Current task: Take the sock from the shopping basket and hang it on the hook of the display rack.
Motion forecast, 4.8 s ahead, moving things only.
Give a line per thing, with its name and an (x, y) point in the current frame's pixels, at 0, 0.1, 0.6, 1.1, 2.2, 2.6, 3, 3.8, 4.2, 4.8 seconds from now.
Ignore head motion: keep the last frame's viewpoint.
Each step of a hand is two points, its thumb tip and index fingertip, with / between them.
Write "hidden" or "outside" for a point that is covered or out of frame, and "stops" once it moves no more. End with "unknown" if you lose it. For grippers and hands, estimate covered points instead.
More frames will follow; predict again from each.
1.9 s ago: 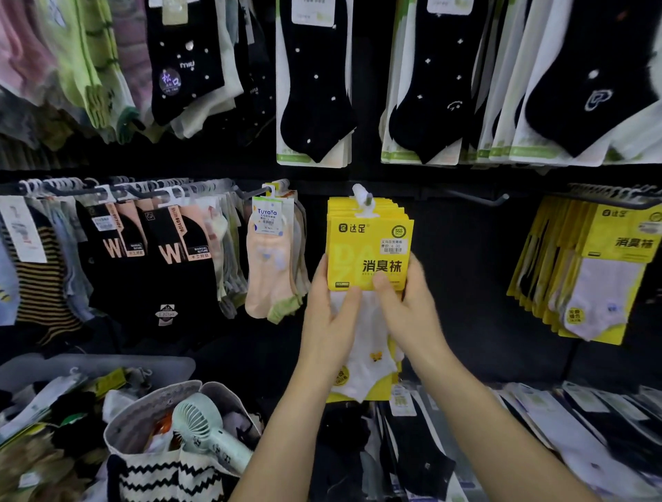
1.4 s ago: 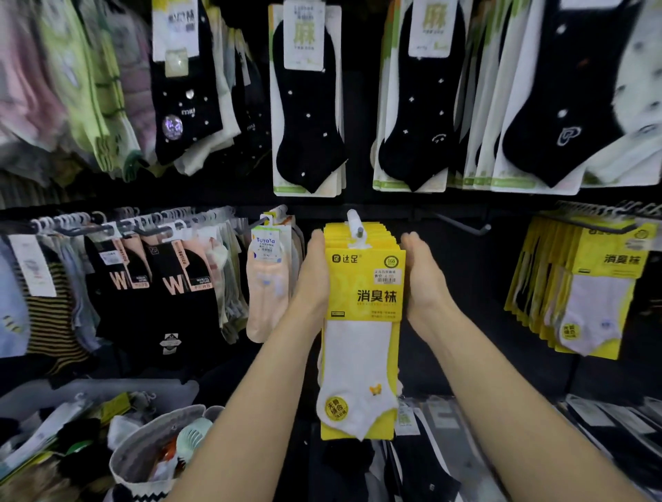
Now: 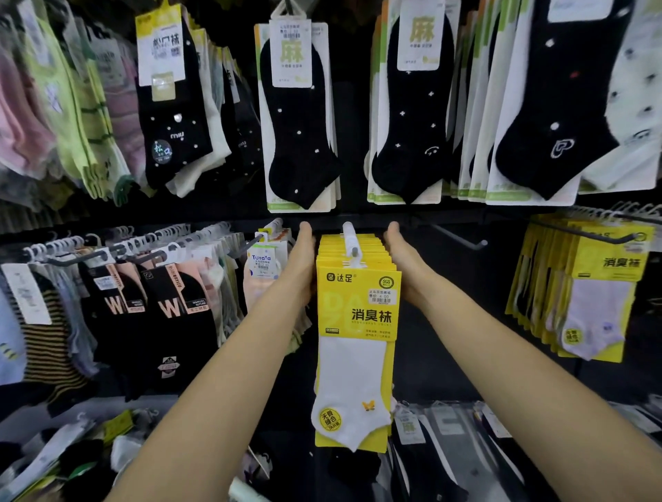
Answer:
left hand: (308, 221)/(330, 240) (310, 236)/(332, 257) (318, 252)/(352, 266) (324, 317)/(327, 292) outside outside outside outside outside outside
right hand: (389, 225)/(369, 246) (408, 234)/(394, 248) (413, 248)/(385, 254) (369, 327)/(379, 289) outside outside outside outside outside outside

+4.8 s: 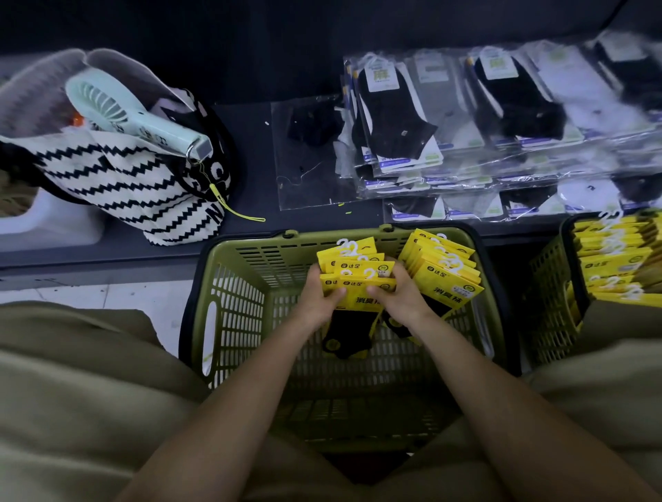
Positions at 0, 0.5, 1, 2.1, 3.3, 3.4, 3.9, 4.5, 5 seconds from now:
black socks on yellow card: (353, 314) (350, 294) (350, 292) (339, 260) hidden outside hidden hidden hidden
left hand: (344, 287)/(329, 265) (338, 292)/(318, 259) (335, 288)/(317, 262) (328, 196)/(311, 182) unknown
right hand: (366, 286)/(377, 260) (357, 292)/(372, 252) (358, 282)/(369, 254) (357, 185)/(374, 196) unknown

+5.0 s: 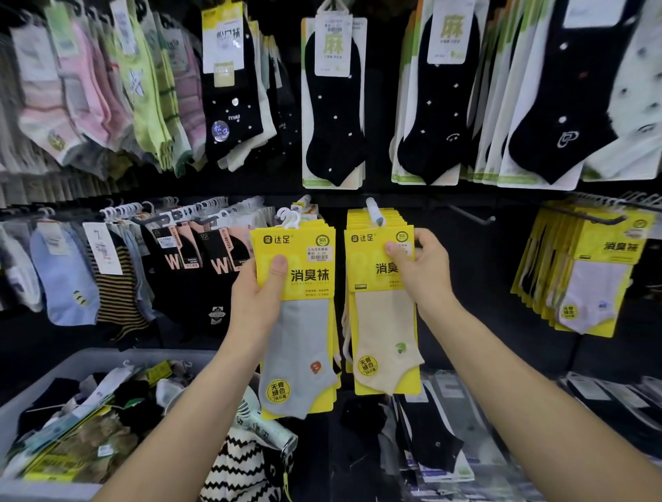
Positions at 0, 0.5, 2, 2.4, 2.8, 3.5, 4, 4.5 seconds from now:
grey socks on yellow card: (297, 321) (326, 325) (372, 309) (390, 327) (390, 327) hidden hidden hidden
black socks with small motif on yellow card: hidden hidden (291, 347) (335, 341) (384, 338) (380, 314) (405, 343) hidden
lilac socks on yellow card: hidden hidden hidden hidden (329, 343) (317, 337) (358, 341) (387, 324)
left hand: (277, 254)/(284, 256) (312, 256)/(315, 259) (270, 283)/(278, 285) (318, 274)/(325, 272) (326, 278)/(338, 277) (294, 274)/(302, 278) (343, 275)/(349, 274) (289, 275)/(300, 285)
right hand: (388, 241)/(395, 237) (376, 255)/(396, 254) (383, 215)/(380, 222) (355, 269)/(372, 273) (397, 267)/(400, 263) (387, 248)/(394, 252) (379, 266)/(392, 275) (413, 242)/(412, 248)

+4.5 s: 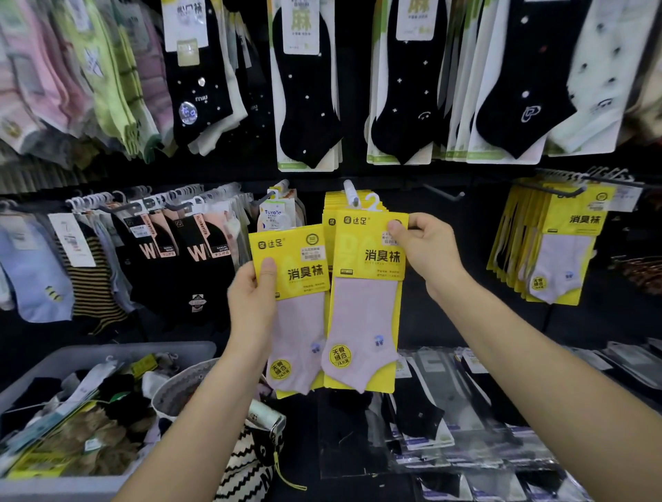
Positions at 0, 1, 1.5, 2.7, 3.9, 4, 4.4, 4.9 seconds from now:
lilac socks on yellow card: (364, 301) (355, 213) hidden hidden hidden hidden hidden hidden
lilac socks on yellow card: (295, 311) (362, 310) (355, 297) (349, 312) stops
left hand: (266, 258)/(277, 267) (346, 252)/(354, 253) (332, 264)/(327, 257) (320, 207)/(356, 223) outside outside outside outside
right hand: (388, 221)/(387, 226) (381, 236)/(377, 240) (367, 236)/(375, 247) (385, 210)/(375, 219) outside outside outside outside

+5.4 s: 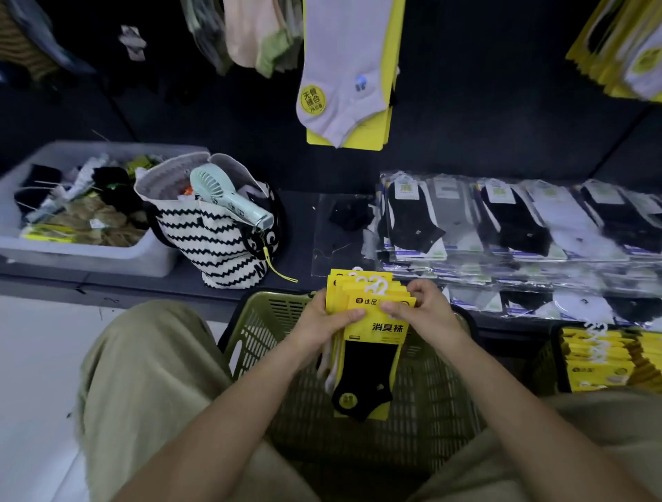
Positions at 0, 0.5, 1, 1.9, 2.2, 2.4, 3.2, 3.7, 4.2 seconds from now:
black socks with small motif on yellow card: (369, 354) (348, 290) (346, 164) outside outside outside hidden hidden hidden
plain white socks on yellow card: hidden hidden (292, 169) (243, 46) (221, 32) (235, 30) (373, 2) (360, 0) (374, 27)
white butterfly socks on yellow card: hidden hidden hidden hidden hidden hidden (232, 37) (223, 26) (296, 37)
left hand: (365, 312)/(349, 293) (343, 239)/(333, 217) (283, 67)/(283, 59) outside outside outside outside outside outside
right hand: (380, 303)/(401, 293) (375, 228)/(385, 228) (373, 46)/(382, 59) outside outside outside outside outside outside

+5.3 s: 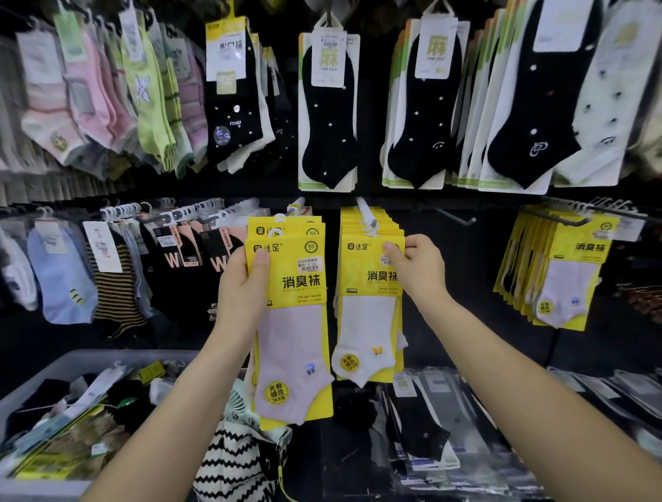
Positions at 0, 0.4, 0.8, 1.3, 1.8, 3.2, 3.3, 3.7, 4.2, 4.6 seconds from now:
white butterfly socks on yellow card: (369, 308) (396, 341) hidden hidden hidden hidden hidden hidden hidden hidden
lilac socks on yellow card: (292, 329) (341, 338) (370, 337) (377, 330) (369, 307) hidden hidden hidden hidden hidden
cream socks on yellow card: hidden hidden (320, 351) (325, 338) (281, 340) (370, 328) (374, 318) (373, 313) (374, 305) (393, 324)
black socks with small motif on yellow card: hidden hidden hidden hidden hidden (326, 328) (329, 337) (298, 337) (318, 331) (348, 339)
left hand: (262, 246)/(275, 251) (315, 254)/(326, 256) (339, 273)/(330, 259) (326, 278)/(328, 273) (263, 282)/(265, 279) (340, 284)/(336, 271) (327, 286)/(326, 276) (283, 290)/(280, 282) (305, 283)/(303, 274) (348, 288)/(344, 277)
right hand: (386, 240)/(395, 245) (348, 262)/(373, 258) (374, 260)/(388, 256) (394, 228)/(392, 236) (375, 217)/(374, 221) (388, 227)/(387, 232) (391, 217)/(389, 222) (377, 217)/(374, 221) (368, 244)/(392, 223) (388, 227)/(385, 238)

